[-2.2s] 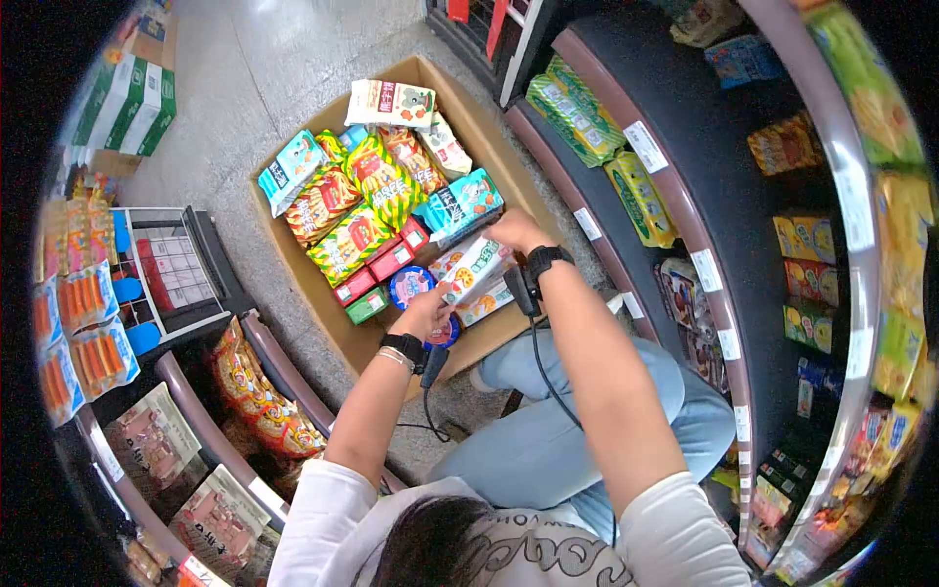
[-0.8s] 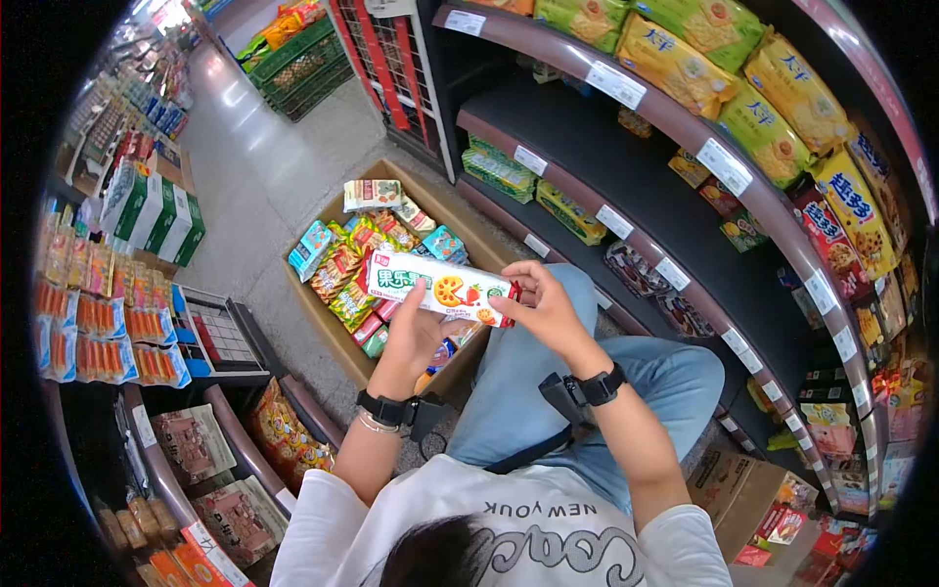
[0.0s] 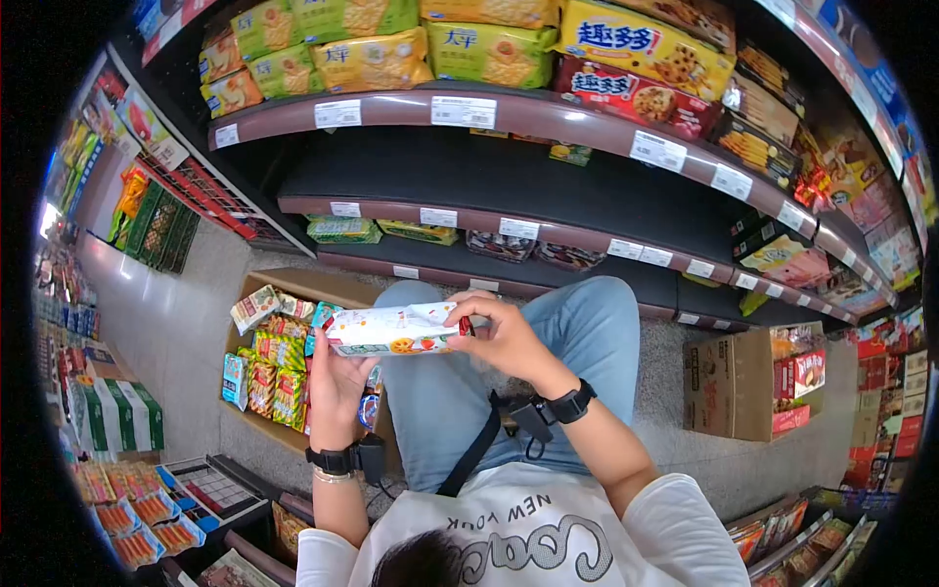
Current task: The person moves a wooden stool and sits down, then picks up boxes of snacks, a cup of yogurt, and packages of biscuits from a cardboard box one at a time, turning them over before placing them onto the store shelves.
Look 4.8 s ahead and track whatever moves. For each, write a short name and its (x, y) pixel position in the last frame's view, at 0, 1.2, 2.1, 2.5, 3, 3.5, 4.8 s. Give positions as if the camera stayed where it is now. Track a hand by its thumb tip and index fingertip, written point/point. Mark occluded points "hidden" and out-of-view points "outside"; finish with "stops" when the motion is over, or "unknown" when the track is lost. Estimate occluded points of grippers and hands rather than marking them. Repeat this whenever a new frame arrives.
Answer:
white biscuit pack with red ends: (396, 329) (453, 325) (484, 323) (536, 334) (695, 279) (706, 224) hidden
left hand: (320, 330)/(349, 314) (371, 324)/(393, 321) (420, 322)/(423, 307) (445, 320)/(460, 307) (639, 264)/(637, 260) (665, 218)/(657, 211) (697, 195)/(698, 180)
right hand: (453, 343)/(450, 324) (506, 334)/(507, 286) (523, 372)/(534, 321) (579, 366)/(588, 308) (716, 301)/(728, 270) (721, 239)/(728, 229) (693, 183)/(694, 178)

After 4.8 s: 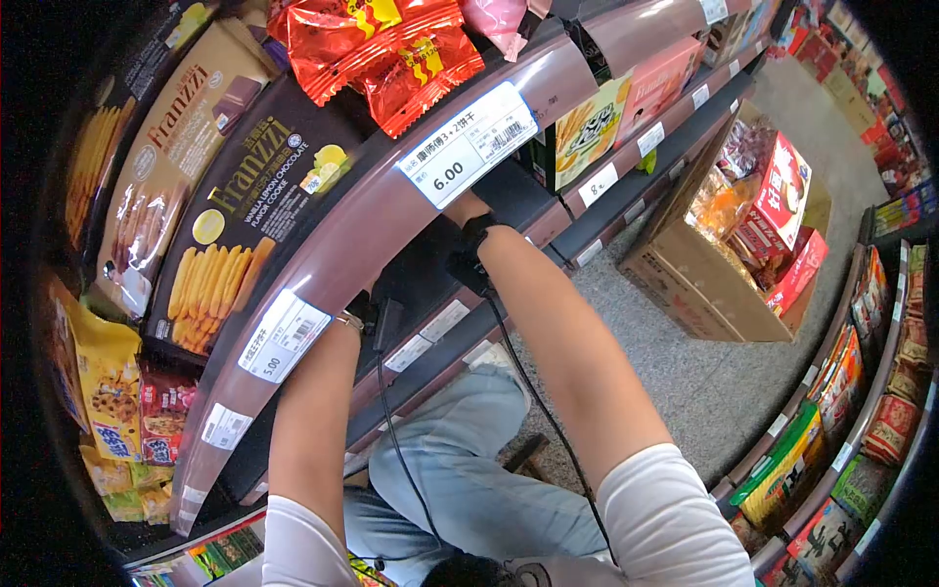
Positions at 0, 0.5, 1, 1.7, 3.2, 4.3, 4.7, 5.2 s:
blue cookie cup with pink label: hidden hidden hidden hidden (424, 546) outside outside (312, 585)
left hand: (394, 216)/(380, 193) (371, 245)/(373, 223) (292, 388)/(298, 370) outside/(352, 586) (422, 534)/(433, 551) outside outside outside/(288, 578)
right hand: (403, 173)/(406, 156) (426, 205)/(436, 174) (372, 376)/(366, 362) outside (371, 561)/(370, 556) outside outside/(299, 584) outside/(302, 568)

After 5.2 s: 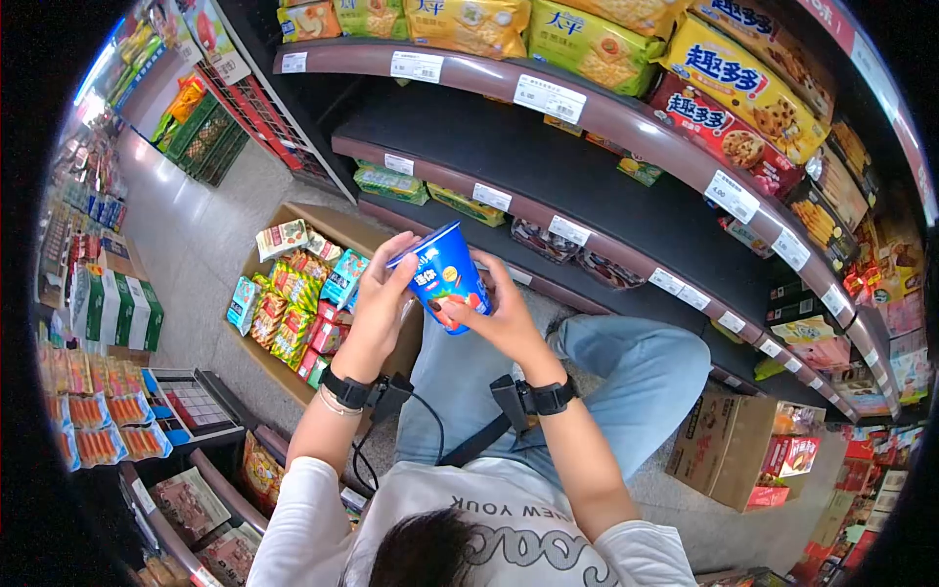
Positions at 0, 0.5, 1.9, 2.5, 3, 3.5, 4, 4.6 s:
blue cookie cup with pink label: (445, 277) (560, 265) (710, 235) (711, 224) stops
left hand: (412, 257)/(410, 237) (574, 287)/(560, 238) (672, 264)/(682, 230) (644, 252)/(648, 232) (558, 208)/(561, 197) (349, 299)/(354, 297) (362, 361)/(357, 362) (373, 385)/(365, 384)
right hand: (446, 309)/(468, 256) (541, 306)/(585, 254) (700, 236)/(731, 226) (714, 222)/(728, 219) (617, 230)/(623, 225) (359, 291)/(365, 286) (343, 324)/(346, 320) (359, 324)/(361, 320)

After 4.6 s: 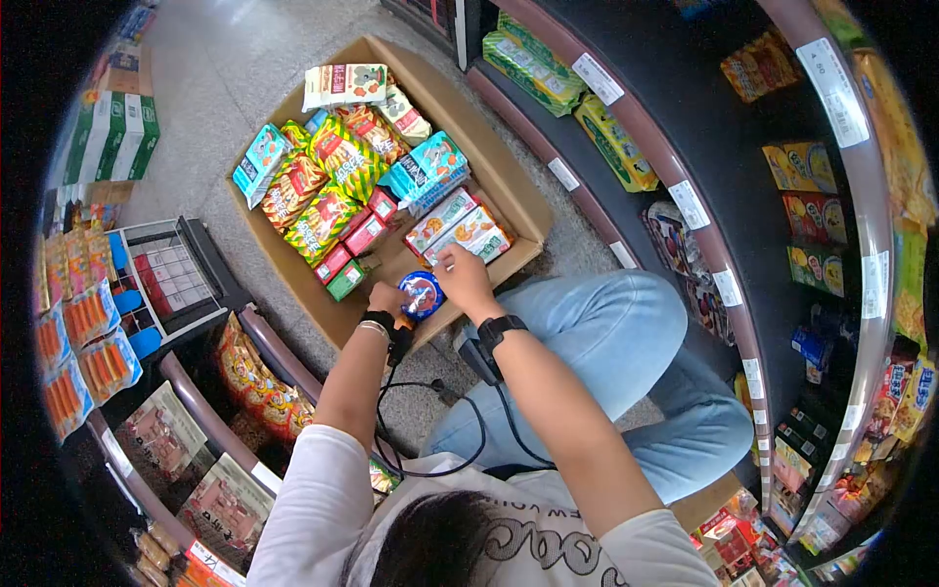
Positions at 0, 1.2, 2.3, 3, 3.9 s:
blue cookie cup with red label: (420, 295) (496, 363) (764, 438) (805, 406) (797, 375)
left hand: (407, 305)/(395, 299) (504, 336)/(472, 248) (718, 429)/(728, 364) (771, 438)/(779, 415) (767, 352)/(770, 330)
right hand: (438, 264)/(442, 257) (466, 351)/(498, 258) (710, 447)/(768, 390) (792, 401)/(813, 403) (761, 383)/(761, 381)

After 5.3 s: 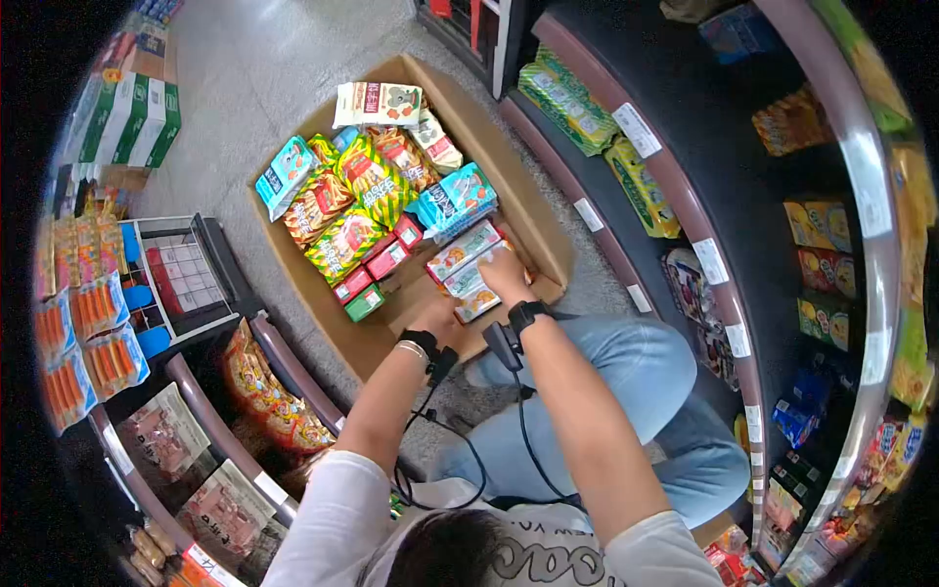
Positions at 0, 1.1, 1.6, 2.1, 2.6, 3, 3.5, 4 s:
white biscuit pack with orange ends: (472, 274) (475, 270) (448, 263) (549, 370) (633, 432) (744, 503) (756, 529) (781, 467)
left hand: (465, 298)/(464, 300) (447, 282)/(449, 281) (401, 277)/(407, 276) (531, 390)/(533, 343) (618, 417)/(622, 362) (717, 499)/(736, 462) (758, 525)/(769, 502) (779, 451)/(784, 439)
right hand: (476, 260)/(486, 256) (508, 257)/(518, 251) (488, 237)/(492, 230) (586, 337)/(602, 282) (641, 475)/(663, 425) (763, 518)/(775, 500) (753, 544)/(758, 535) (782, 482)/(783, 480)

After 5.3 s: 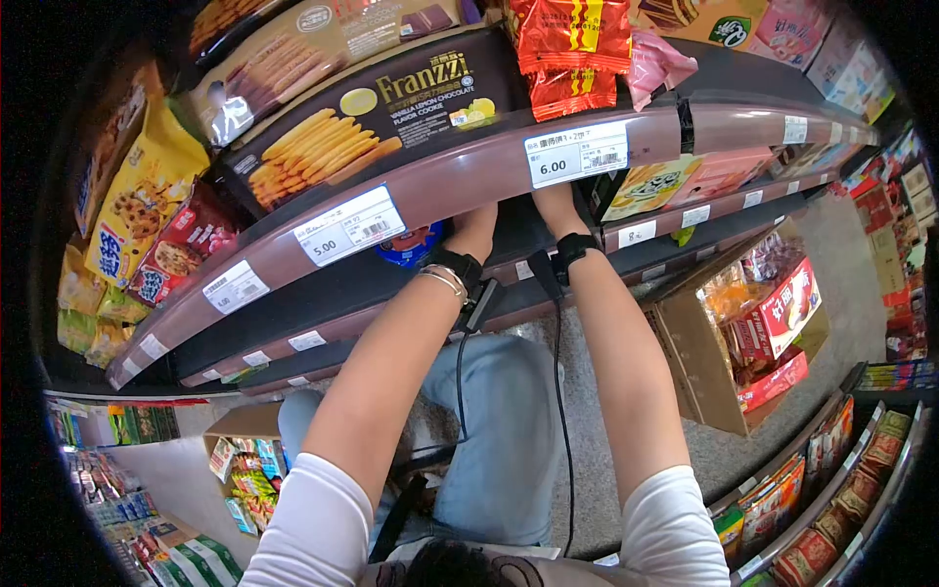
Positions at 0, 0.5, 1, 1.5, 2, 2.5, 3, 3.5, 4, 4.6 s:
white biscuit pack with red ends: hidden hidden hidden (310, 461) (310, 461) (310, 461) (298, 454) (287, 475) (243, 481) (212, 500)
left hand: (489, 190)/(483, 173) (430, 279)/(434, 261) (221, 432)/(220, 419) (266, 487)/(267, 486) (317, 485)/(318, 484) (300, 476)/(310, 477) (298, 467)/(307, 472) (281, 492)/(290, 492) (247, 504)/(251, 501) (214, 503)/(215, 491)
right hand: (524, 168)/(530, 156) (451, 294)/(453, 279) (221, 474)/(218, 467) (237, 489)/(237, 485) (292, 465)/(294, 460) (294, 460)/(297, 451) (294, 459)/(299, 449) (286, 454)/(291, 442) (237, 462)/(235, 453) (214, 503)/(199, 481)

